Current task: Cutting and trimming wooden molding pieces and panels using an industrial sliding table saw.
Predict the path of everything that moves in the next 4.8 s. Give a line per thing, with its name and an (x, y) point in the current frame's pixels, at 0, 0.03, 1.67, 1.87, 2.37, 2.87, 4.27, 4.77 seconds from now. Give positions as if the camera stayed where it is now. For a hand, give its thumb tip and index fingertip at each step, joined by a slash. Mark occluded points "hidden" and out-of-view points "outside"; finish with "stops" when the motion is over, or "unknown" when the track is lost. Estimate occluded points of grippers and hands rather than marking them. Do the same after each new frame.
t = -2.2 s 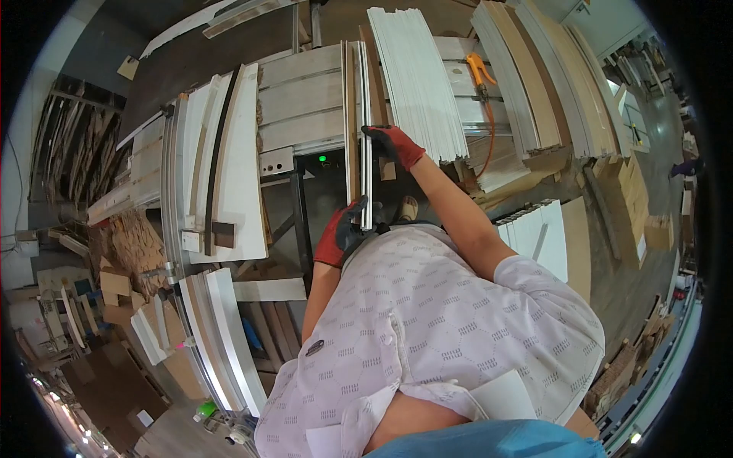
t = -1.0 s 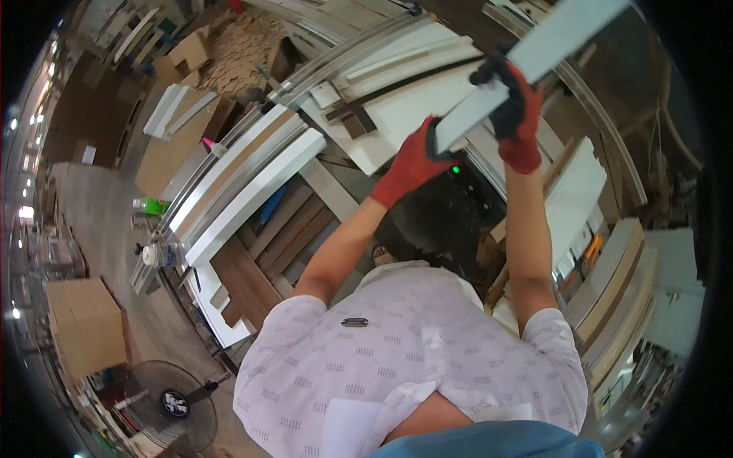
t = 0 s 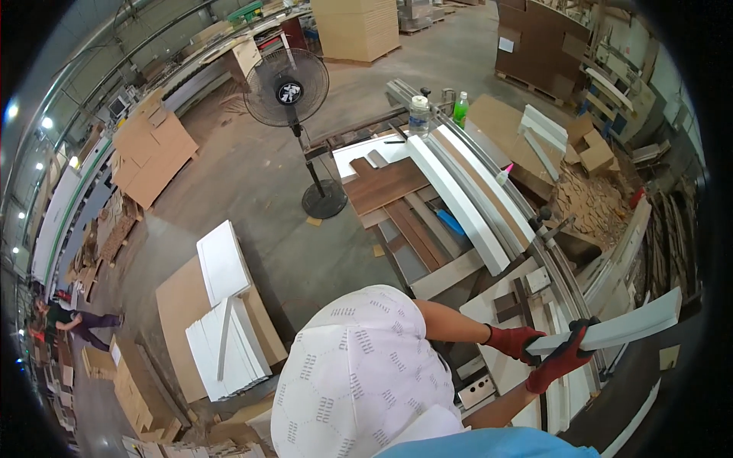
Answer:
bundle of white molding strips: (601, 334) (603, 330) (546, 362) (548, 366) (547, 362) (541, 362) (547, 355) (550, 362)
saw's sliding table with fence and jig: (515, 395) (515, 395) (515, 395) (515, 395) (515, 395) (515, 395) (513, 415) (508, 409)
left hand: (531, 365)/(548, 346) (531, 365)/(547, 346) (533, 335)/(547, 337) (535, 338)/(551, 338) (538, 335)/(554, 338) (542, 368)/(557, 368) (534, 328)/(549, 331) (536, 337)/(558, 326)
right hand: (584, 326)/(591, 320) (584, 327)/(590, 321) (552, 396)/(549, 390) (560, 392)/(555, 388) (551, 430)/(545, 437) (554, 430)/(547, 437) (545, 379)/(564, 372) (546, 389)/(567, 381)

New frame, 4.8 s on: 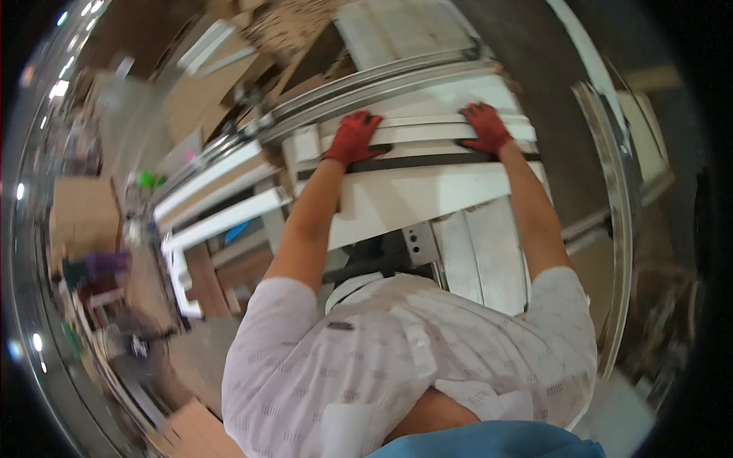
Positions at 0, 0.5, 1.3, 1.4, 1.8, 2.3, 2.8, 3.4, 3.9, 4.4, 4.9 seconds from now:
bundle of white molding strips: (426, 134) (416, 138) (417, 137) (415, 136) (411, 134) (411, 134) (414, 133) (419, 131) (421, 133) (431, 136) (465, 168)
left hand: (386, 150)/(381, 117) (375, 151)/(370, 120) (371, 151)/(369, 119) (372, 150)/(369, 119) (372, 149)/(369, 118) (373, 148)/(370, 117) (379, 146)/(373, 117) (389, 148)/(379, 117) (365, 153)/(363, 117) (346, 148)/(361, 106) (352, 250)/(350, 220)
right hand: (461, 142)/(462, 111) (451, 141)/(454, 114) (450, 140)/(453, 113) (450, 141)/(453, 113) (450, 139)/(453, 112) (450, 138)/(452, 109) (444, 140)/(456, 107) (452, 137)/(462, 107) (459, 140)/(466, 108) (461, 126)/(475, 131) (434, 167)/(443, 163)

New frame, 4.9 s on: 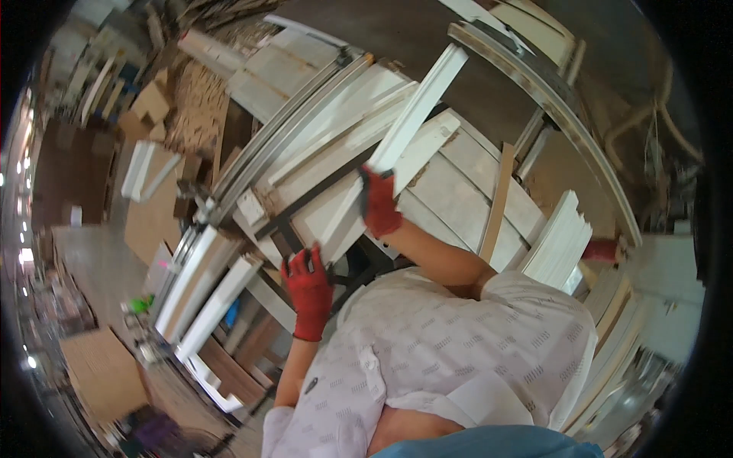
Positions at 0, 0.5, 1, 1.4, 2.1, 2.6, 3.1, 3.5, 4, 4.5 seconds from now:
bundle of white molding strips: (389, 149) (395, 171) (378, 166) (362, 170) (375, 164) (382, 153) (382, 151) (382, 150) (367, 172) (369, 171)
left hand: (330, 269)/(313, 243) (379, 211)/(380, 187) (354, 191)/(352, 175) (333, 203)/(329, 185) (357, 198)/(355, 177) (373, 182)/(367, 161) (361, 179)/(358, 159) (371, 181)/(368, 162) (368, 185)/(366, 166) (359, 191)/(361, 167)
right hand: (364, 163)/(371, 157) (440, 168)/(425, 145) (418, 156)/(398, 134) (383, 171)/(376, 150) (457, 112)/(459, 100) (458, 107)/(462, 98) (452, 99)/(454, 101) (462, 102)/(465, 104) (447, 115)/(457, 99) (396, 162)/(389, 130)

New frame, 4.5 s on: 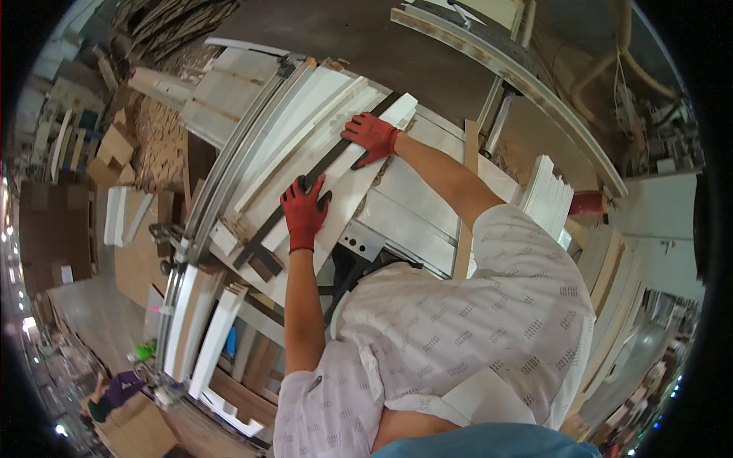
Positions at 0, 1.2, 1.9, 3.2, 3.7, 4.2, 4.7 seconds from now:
bundle of white molding strips: (332, 177) (337, 164) (334, 170) (336, 167) (339, 171) (343, 161) (336, 162)
thin brown wood strip: (467, 206) (467, 206) (467, 206) (467, 206) (467, 206) (472, 235) (495, 253)
left hand: (326, 200)/(323, 175) (315, 207)/(290, 184) (317, 208)/(293, 185) (318, 204)/(293, 182) (322, 205)/(297, 183) (314, 203)/(289, 181) (310, 201)/(286, 180)
right hand: (358, 163)/(345, 132) (355, 164)/(343, 133) (359, 163)/(347, 134) (357, 162)/(346, 131) (362, 165)/(350, 133) (444, 218)/(449, 203) (481, 239)/(492, 220)

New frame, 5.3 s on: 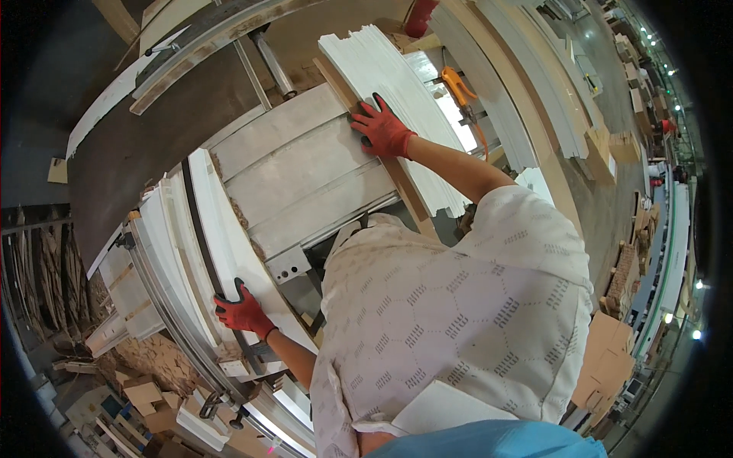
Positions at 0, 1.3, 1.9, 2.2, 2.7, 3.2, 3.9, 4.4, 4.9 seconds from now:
bundle of white molding strips: (214, 244) (223, 237) (230, 246) (230, 247) (226, 246) (228, 246) (228, 244) (231, 244) (235, 232)
thin brown wood strip: (380, 147) (392, 133) stops
orange air blow gun: (457, 86) (471, 77) (323, 75) (317, 78) (290, 93) (255, 106) (459, 66) (457, 84) (457, 84)
left hand: (240, 287)/(213, 296) (246, 278)/(216, 287) (248, 281)/(218, 292) (248, 282)/(217, 293) (247, 282)/(217, 293) (248, 281)/(218, 291) (268, 294)/(243, 314) (244, 322)/(259, 309) (245, 295)/(254, 294)
right hand: (366, 146)/(356, 125) (463, 85)/(466, 78) (341, 84)/(340, 76) (330, 84)/(330, 70) (304, 102)/(297, 89) (272, 112)/(262, 95) (453, 72)/(455, 69) (217, 133)/(220, 127) (236, 115)/(228, 115)

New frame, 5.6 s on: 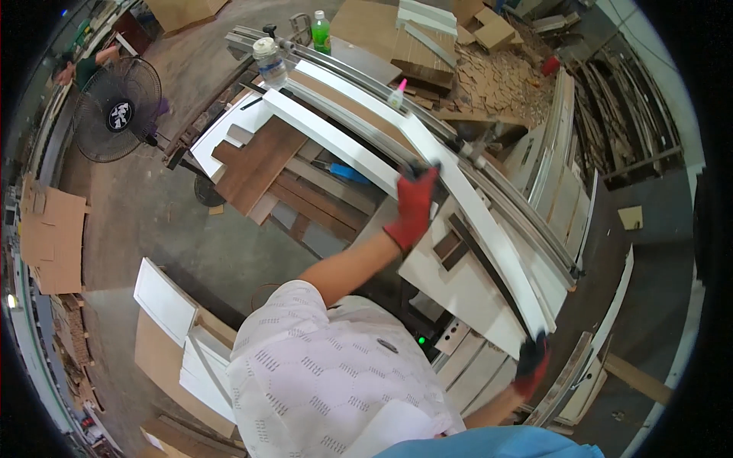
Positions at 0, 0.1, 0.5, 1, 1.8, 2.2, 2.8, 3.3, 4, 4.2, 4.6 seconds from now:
bundle of white molding strips: (481, 218) (455, 174) (386, 97) (370, 89) (373, 97) (434, 131) (412, 447) stops
left hand: (434, 167)/(426, 168) (392, 112)/(384, 114) (341, 72)/(340, 76) (316, 60)/(292, 54) (300, 67)/(291, 72) (299, 68)/(298, 61) (381, 373)/(381, 377) (365, 405)/(372, 405) (372, 410)/(368, 408) (376, 412)/(370, 411) (383, 388)/(375, 388)
right hand: (543, 339)/(541, 333) (536, 277)/(534, 271) (490, 158)/(488, 162) (480, 181)/(483, 166) (460, 163)/(463, 177) (453, 173)/(459, 175) (363, 394)/(366, 395) (327, 407)/(331, 403) (346, 417)/(353, 412) (345, 419)/(348, 415) (397, 416)/(401, 412)

